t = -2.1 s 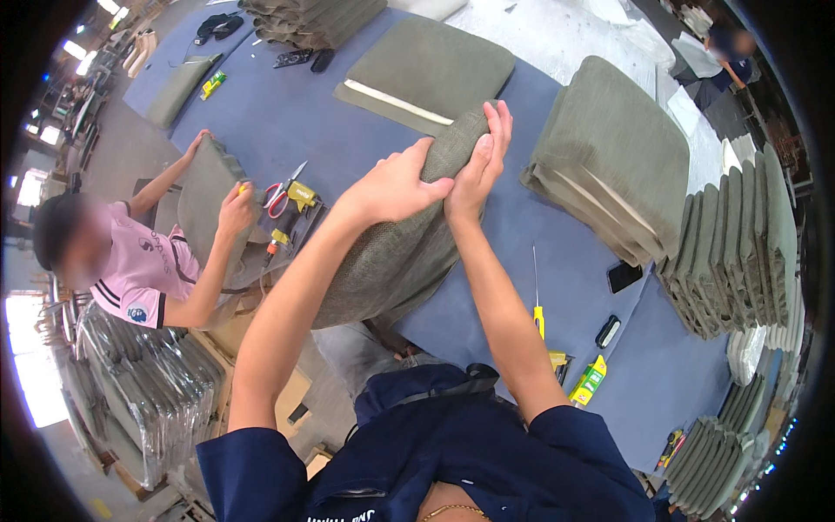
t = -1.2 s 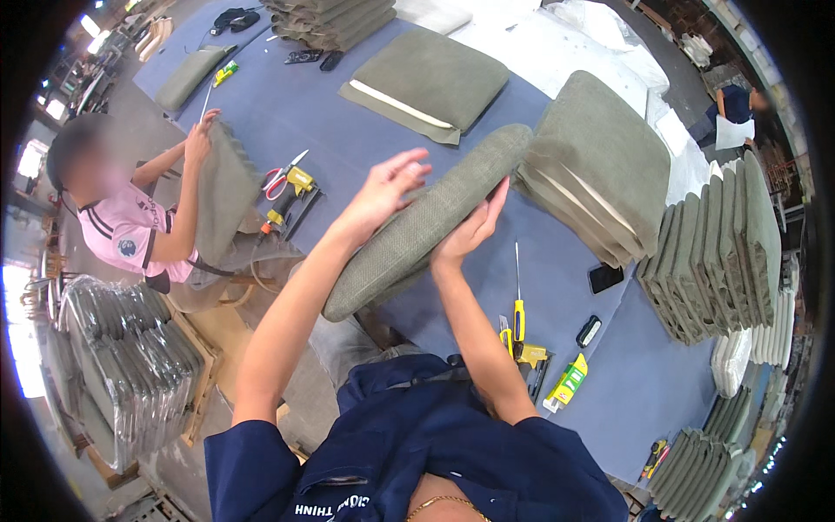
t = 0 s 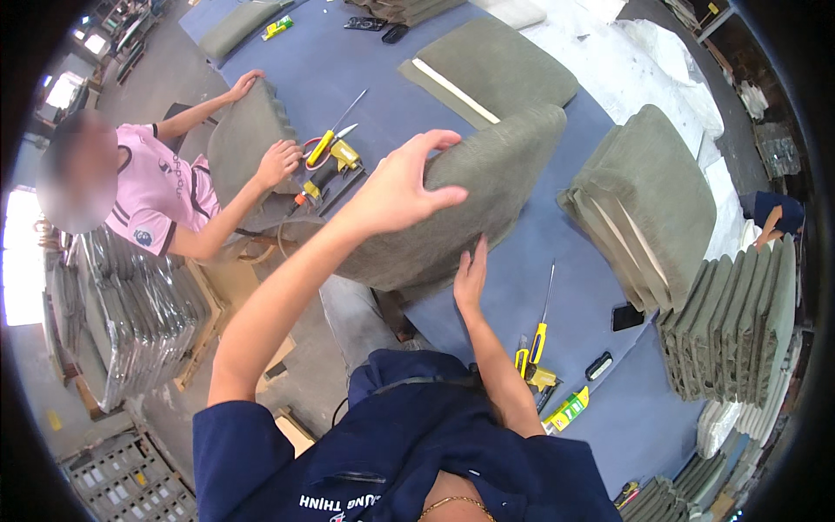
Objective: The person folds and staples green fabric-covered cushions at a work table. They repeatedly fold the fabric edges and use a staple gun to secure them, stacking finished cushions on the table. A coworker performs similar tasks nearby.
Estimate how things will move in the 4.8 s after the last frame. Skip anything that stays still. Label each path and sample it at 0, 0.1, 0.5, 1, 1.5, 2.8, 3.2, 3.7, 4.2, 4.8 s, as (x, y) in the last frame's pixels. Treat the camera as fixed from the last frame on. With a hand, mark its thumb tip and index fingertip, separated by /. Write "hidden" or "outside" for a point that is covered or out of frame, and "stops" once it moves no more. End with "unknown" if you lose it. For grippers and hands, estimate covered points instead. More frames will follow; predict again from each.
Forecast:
green fabric-covered cushion: (446, 209) (449, 213) (455, 220) (478, 219) (473, 250) (503, 295) (479, 327) (495, 345) (474, 370) (383, 237)
left hand: (458, 189)/(453, 138) (442, 168)/(446, 148) (411, 278)/(410, 216) (410, 286)/(400, 224) (361, 343)/(357, 282) (508, 351)/(508, 290) (441, 279)/(425, 210) (437, 318)/(458, 251) (365, 383)/(398, 332) (362, 296)/(313, 235)
right hand: (467, 252)/(487, 232) (478, 244)/(503, 224) (451, 254)/(486, 208) (512, 222)/(532, 204) (598, 191)/(588, 175) (535, 342)/(586, 266) (488, 370)/(534, 283) (578, 435)/(587, 364) (582, 340)/(559, 319) (458, 202)/(468, 166)

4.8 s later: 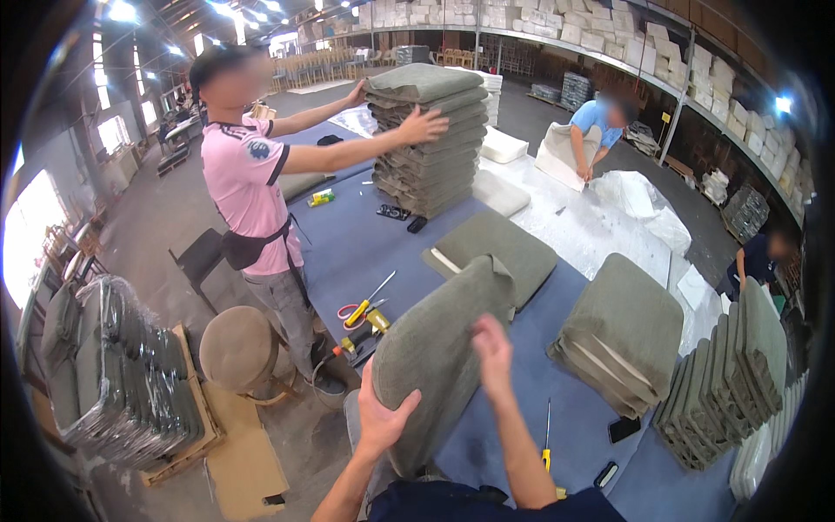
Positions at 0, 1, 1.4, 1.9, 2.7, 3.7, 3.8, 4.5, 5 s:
green fabric-covered cushion: (437, 355) (462, 408) (498, 398) (496, 377) (493, 391) (433, 446) (441, 440) (436, 417) (445, 419)
left hand: (421, 393)/(388, 352) (422, 456)/(409, 417) (450, 417)/(426, 381) (495, 382)/(498, 341) (491, 409)/(501, 397) (442, 492)/(470, 472) (446, 489)/(477, 470) (451, 463)/(480, 452) (485, 471)/(507, 457)
right hand: (477, 343)/(482, 322) (578, 355)/(561, 359) (614, 365)/(601, 367) (520, 361)/(523, 353) (521, 388)/(525, 394) (467, 406)/(475, 402) (474, 400)/(481, 398) (479, 389)/(482, 404) (481, 382)/(485, 392)

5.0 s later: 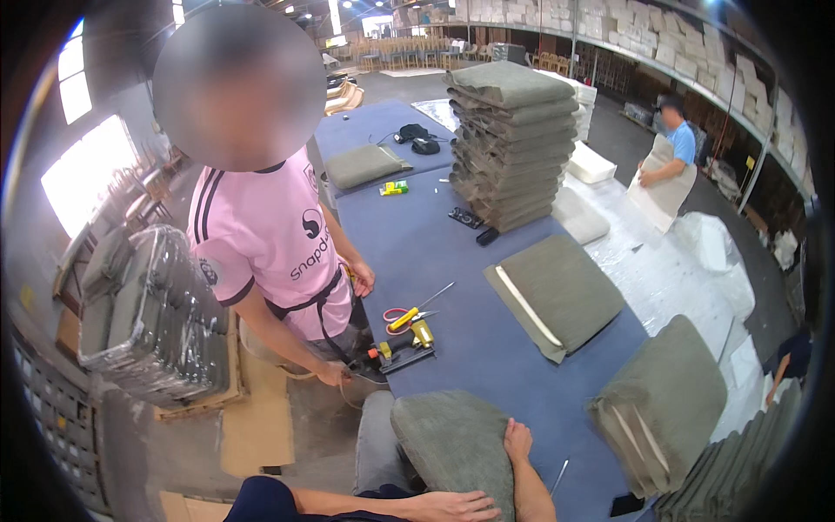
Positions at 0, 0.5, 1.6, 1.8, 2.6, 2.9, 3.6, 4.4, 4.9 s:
green fabric-covered cushion: (457, 454) (481, 453) (552, 427) (555, 413) (526, 433) (479, 470) stops
left hand: outside/(495, 520) (493, 493)/(523, 473) (605, 444)/(610, 428) (533, 385)/(552, 351) (513, 433)/(529, 405) (444, 508)/(469, 492) (460, 481)/(477, 467) (493, 452)/(499, 441) outside
right hand: (510, 421)/(511, 431) (590, 485)/(577, 477) (628, 428)/(620, 438) (616, 400)/(620, 400) (537, 421)/(545, 420) (470, 513)/(477, 501) (464, 489)/(481, 472) outside outside

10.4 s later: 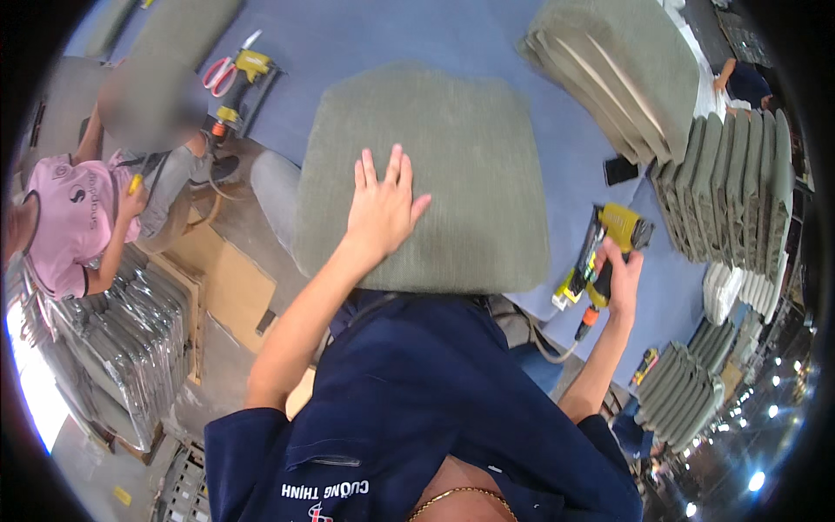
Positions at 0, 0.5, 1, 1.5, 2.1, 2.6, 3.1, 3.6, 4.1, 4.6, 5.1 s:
green fabric-covered cushion: (420, 185) (405, 192) (413, 189) (419, 180) (420, 181) (412, 185) (396, 199) (399, 201) (400, 185) (422, 170) (421, 175)
yellow pneumatic staple gun: (607, 254) (486, 142) (471, 137) (526, 147) (559, 169) (545, 169) (446, 127) (398, 126) (465, 139) (574, 216) (563, 229)
left hand: (425, 198)/(403, 159) (403, 131)/(407, 113) (394, 124)/(396, 108) (310, 221)/(314, 204) (300, 244)/(309, 224) (308, 236)/(307, 198) (314, 232)/(311, 194) (319, 232)/(306, 191) (326, 222)/(314, 192) (327, 205)/(333, 185) (299, 195)/(331, 185)
right hand: (605, 236)/(601, 243) (477, 120)/(475, 139) (451, 117)/(455, 134) (513, 121)/(513, 143) (552, 140)/(550, 160) (533, 138)/(533, 162) (425, 97)/(433, 121) (371, 109)/(389, 127) (447, 129)/(466, 142) (564, 221)/(572, 216) (531, 175)/(521, 185)

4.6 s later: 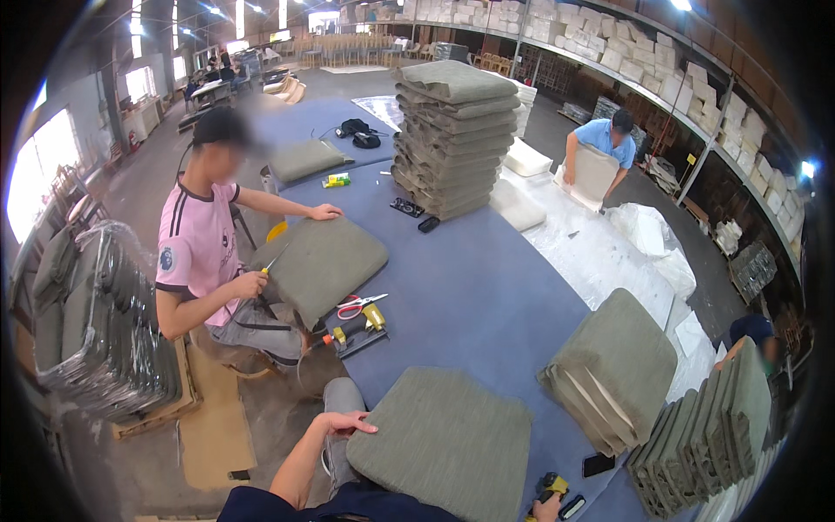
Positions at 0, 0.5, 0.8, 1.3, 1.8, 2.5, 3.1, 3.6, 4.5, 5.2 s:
green fabric-covered cushion: (446, 441) (443, 444) (449, 436) (387, 410) (447, 401) (490, 427) (479, 415) (479, 424) (522, 387) (517, 419)
left hand: (377, 432)/(381, 424) (365, 415)/(381, 423) (361, 415)/(400, 414) (395, 431)/(416, 422) (426, 390)/(441, 382) (474, 421)/(461, 425) (526, 376)/(519, 339) (548, 391)/(532, 343) (514, 444)/(514, 395) (562, 310)/(557, 334)
right hand: (539, 499)/(547, 497) (520, 461)/(511, 469) (525, 452)/(525, 455) (430, 450)/(442, 431) (477, 443)/(460, 417) (501, 456)/(503, 433) (550, 363)/(562, 348) (559, 325)/(540, 323) (506, 420)/(538, 393) (458, 495)/(477, 486)

